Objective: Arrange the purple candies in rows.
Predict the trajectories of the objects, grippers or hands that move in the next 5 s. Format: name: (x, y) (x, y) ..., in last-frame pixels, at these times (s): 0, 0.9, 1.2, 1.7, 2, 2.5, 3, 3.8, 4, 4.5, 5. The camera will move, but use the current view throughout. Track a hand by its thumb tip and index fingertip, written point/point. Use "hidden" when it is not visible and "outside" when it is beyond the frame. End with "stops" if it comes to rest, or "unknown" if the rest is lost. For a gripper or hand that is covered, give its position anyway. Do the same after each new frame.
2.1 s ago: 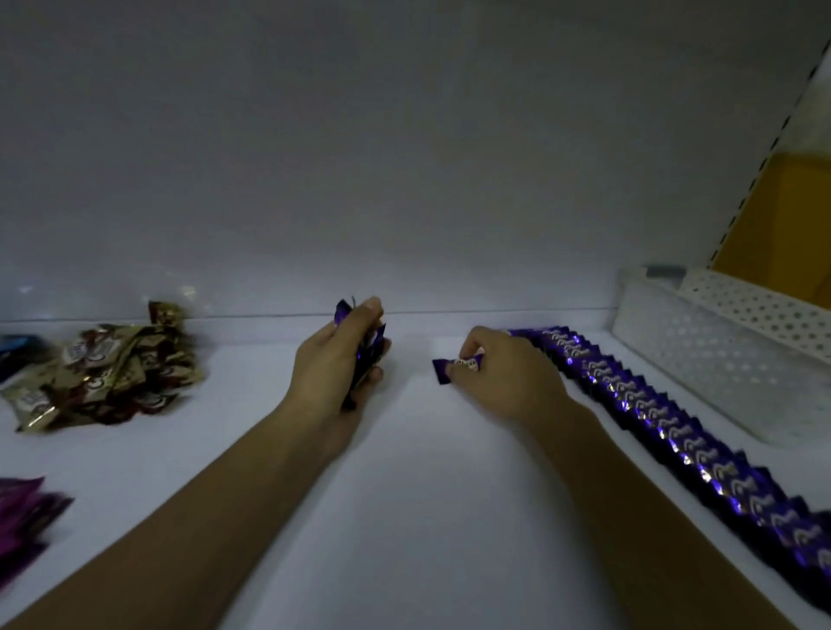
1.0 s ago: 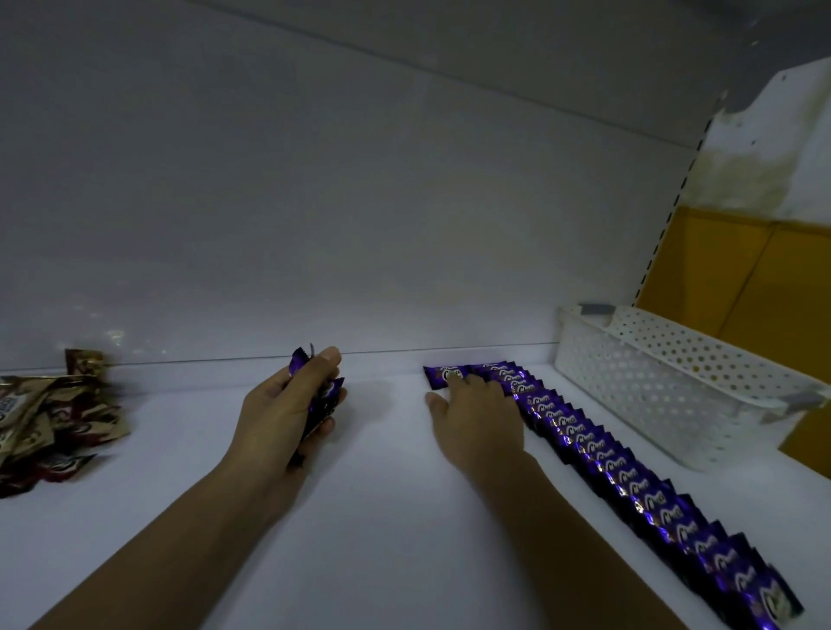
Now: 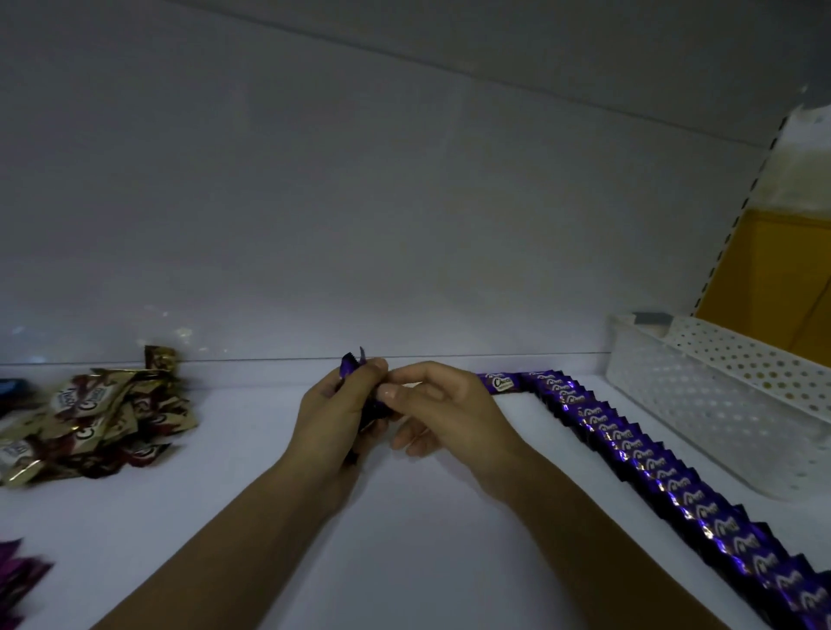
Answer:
bunch of purple candies: (364, 400) (351, 410) (357, 404) (363, 409) (361, 409) (367, 410) (364, 400) (384, 396) (384, 397) (389, 399) (392, 403)
purple candy: hidden (446, 410) (483, 389) (501, 389) stops
purple candy: hidden hidden hidden hidden hidden hidden (396, 425) (481, 385) (511, 409) (507, 396) (506, 399)
left hand: (386, 365)/(394, 377) (362, 373)/(367, 365) (368, 371)/(373, 366) (374, 364)/(377, 359) (373, 369)/(380, 361) (378, 367)/(383, 359) (392, 392)/(398, 365) (416, 388)/(415, 392) (415, 387)/(414, 381) (419, 393)/(419, 384) (428, 401)/(425, 388)
right hand: (379, 386)/(376, 385) (447, 404)/(451, 401) (486, 390)/(492, 381) (519, 389)/(505, 371) (515, 388)/(505, 383) (495, 388)/(500, 374) (408, 408)/(408, 398) (488, 380)/(485, 372) (518, 402)/(515, 397) (525, 379)/(504, 361) (525, 395)/(502, 397)

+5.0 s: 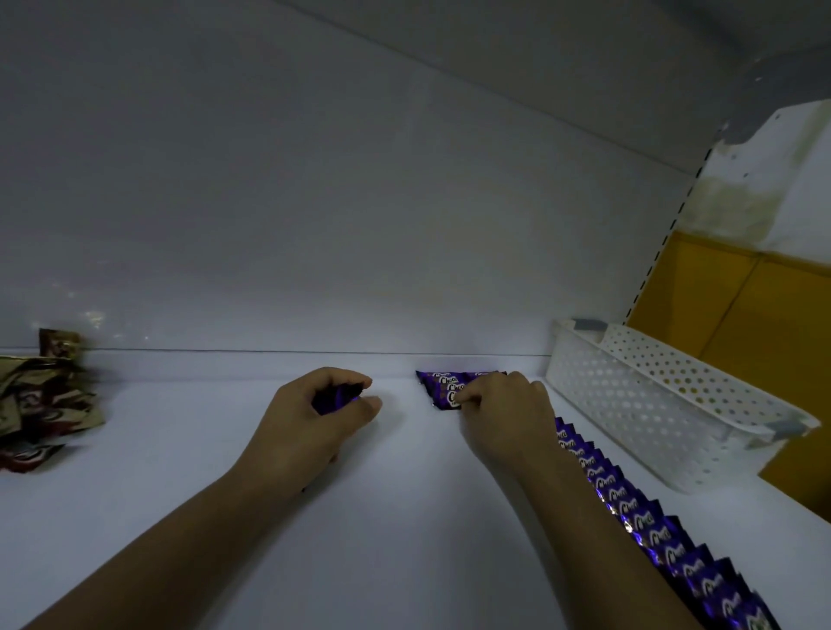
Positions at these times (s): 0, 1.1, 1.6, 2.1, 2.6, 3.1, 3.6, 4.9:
purple candy: hidden (380, 392) (370, 396) (437, 414) (460, 404) stops
left hand: (374, 397)/(372, 383) (375, 402)/(372, 386) (360, 407)/(377, 393) (344, 388)/(350, 365) stops
right hand: (472, 393)/(450, 394) (392, 379)/(388, 375) (385, 394)/(362, 388) (443, 404)/(438, 404) (469, 382)/(463, 369) (472, 397)/(454, 380) (431, 392)/(453, 375) (429, 393)/(454, 362)

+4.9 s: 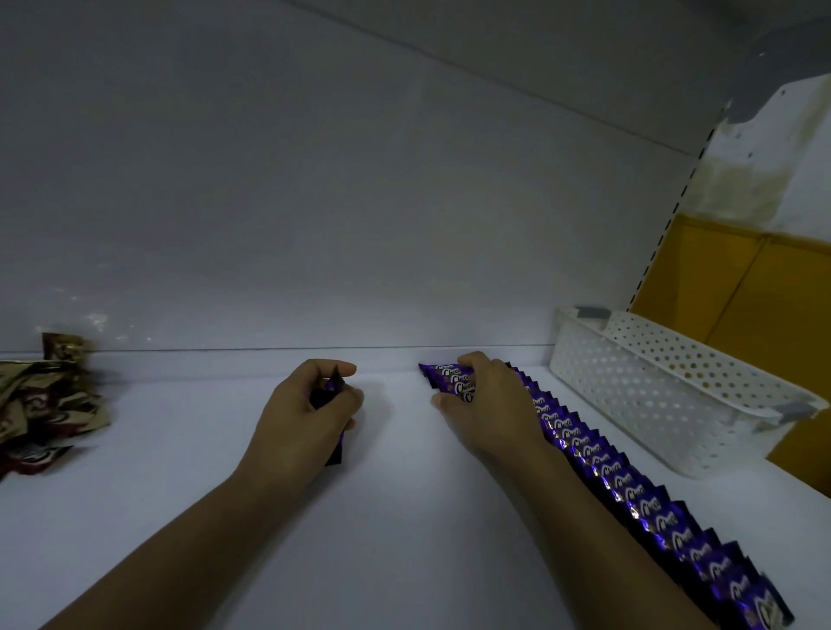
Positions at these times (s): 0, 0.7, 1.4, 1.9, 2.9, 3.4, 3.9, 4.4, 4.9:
bunch of purple candies: (328, 403) (347, 414) (344, 428) (335, 428) (346, 427) hidden hidden hidden hidden
purple candy: hidden (378, 388) (391, 445) (403, 428) (476, 409) stops
purple candy: hidden hidden hidden hidden hidden (346, 400) (370, 391) (456, 358) (483, 420)
left hand: (353, 383)/(355, 365) (366, 424)/(361, 367) (385, 411)/(349, 374) (361, 420)/(338, 378) (368, 414)/(331, 396) (333, 366)/(344, 409) (355, 390)/(358, 399) (372, 410)/(358, 366) (380, 414)/(371, 388)
right hand: (434, 388)/(458, 356) (404, 374)/(401, 374) (381, 406)/(383, 396) (409, 427)/(401, 418) (482, 394)/(473, 389) (372, 369)/(358, 376) (377, 355)/(363, 383) (452, 364)/(444, 349) (476, 424)/(469, 406)

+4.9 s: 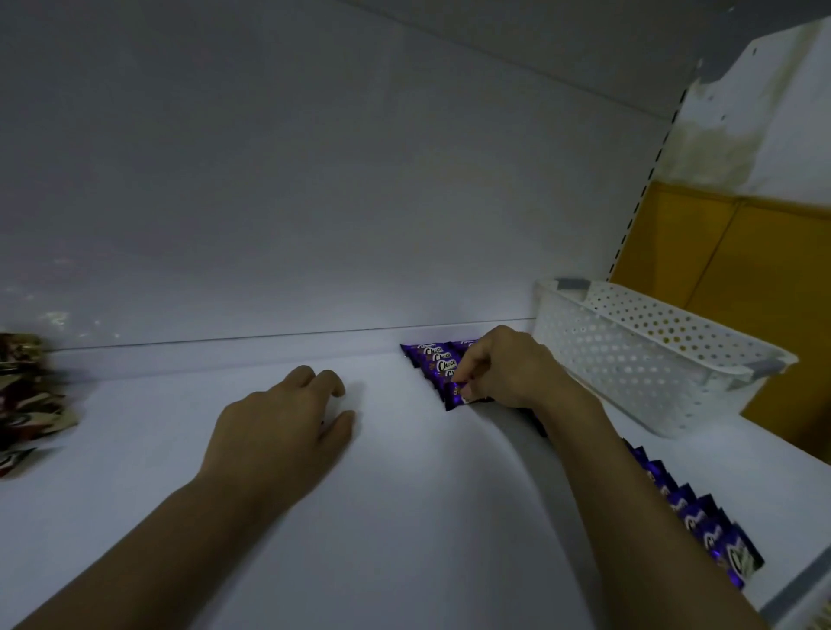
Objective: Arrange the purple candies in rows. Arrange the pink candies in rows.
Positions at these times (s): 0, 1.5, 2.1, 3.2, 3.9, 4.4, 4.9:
purple candy: hidden (254, 416) (422, 369) (475, 398) stops
left hand: (358, 394)/(348, 369) (239, 306)/(300, 328) (340, 356)/(344, 353) (398, 432)/(401, 392) (330, 393)/(327, 374) outside/(87, 463) outside
right hand: (457, 398)/(450, 381) (270, 433)/(260, 356) (426, 358)/(422, 368) (470, 375)/(472, 373) (335, 381)/(336, 353) (204, 441)/(187, 394) (168, 506)/(160, 472)

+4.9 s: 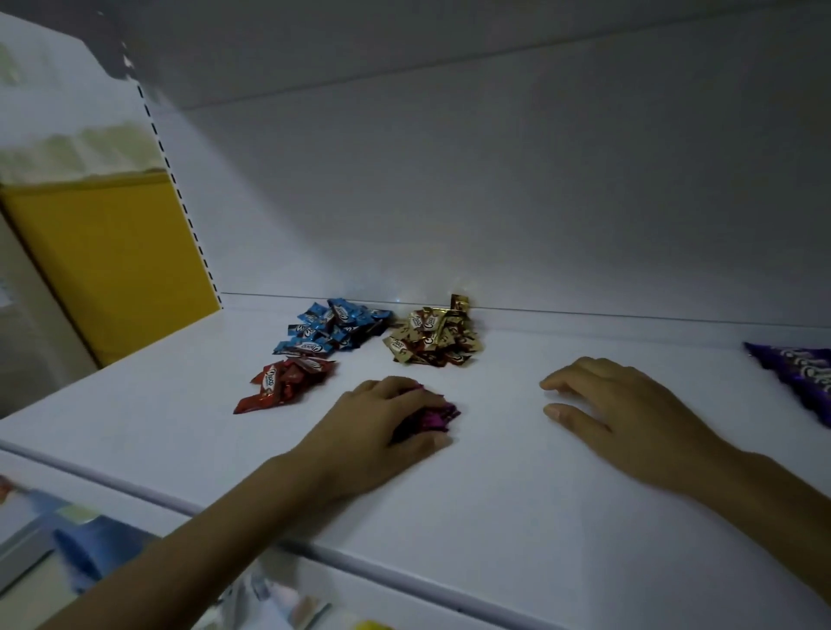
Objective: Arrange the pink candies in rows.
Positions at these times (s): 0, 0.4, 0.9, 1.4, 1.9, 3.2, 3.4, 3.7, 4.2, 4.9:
bunch of pink candies: (426, 418) (440, 408) (628, 381) (638, 380) (648, 365) (586, 347) (605, 334) (599, 333) (594, 343) (609, 350)
pink candy: hidden hidden hidden hidden hidden hidden hidden hidden (681, 341) (711, 399)
left hand: (447, 438)/(449, 395) (447, 406)/(457, 374) (647, 400)/(654, 375) (654, 400)/(656, 369) (659, 384)/(628, 357) (603, 321)/(590, 320) (620, 303)/(616, 322) (622, 306)/(614, 327) (615, 330)/(600, 325) (619, 341)/(608, 326)
right hand: (548, 402)/(539, 385) (555, 407)/(544, 405) (622, 353)/(613, 361) (645, 380)/(637, 349) (681, 364)/(677, 345) (654, 353)/(654, 358) (622, 354)/(618, 346) (612, 359)/(602, 328) (687, 334)/(698, 334) (715, 366)/(715, 373)

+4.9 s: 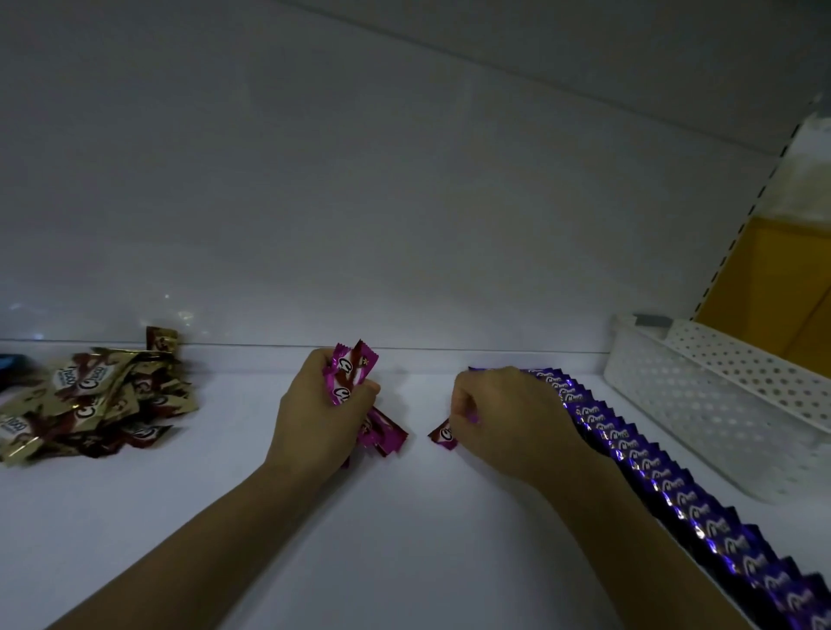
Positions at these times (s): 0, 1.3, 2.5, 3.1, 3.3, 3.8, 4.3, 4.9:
bunch of pink candies: (358, 394) (354, 386) (365, 382) (374, 376) (372, 375) (373, 376) (368, 380) (357, 375)
pink candy: (449, 431) hidden (428, 371) stops
pink candy: hidden (389, 404) (448, 396) (437, 380) (429, 379) stops
pink candy: hidden hidden hidden hidden hidden hidden (401, 376) (422, 400)
left hand: (369, 379)/(358, 362) (364, 365)/(356, 350) (377, 377)/(379, 369) (390, 376)/(386, 364) (390, 378)/(385, 366) (393, 377)/(386, 365) (399, 388)/(392, 381) (374, 368)/(372, 362)
right hand: (452, 399)/(452, 404) (422, 376)/(403, 363) (468, 381)/(454, 379) (455, 357)/(443, 347) (448, 379)/(423, 368) (444, 386)/(416, 371) (410, 369)/(401, 374) (432, 399)/(430, 390)

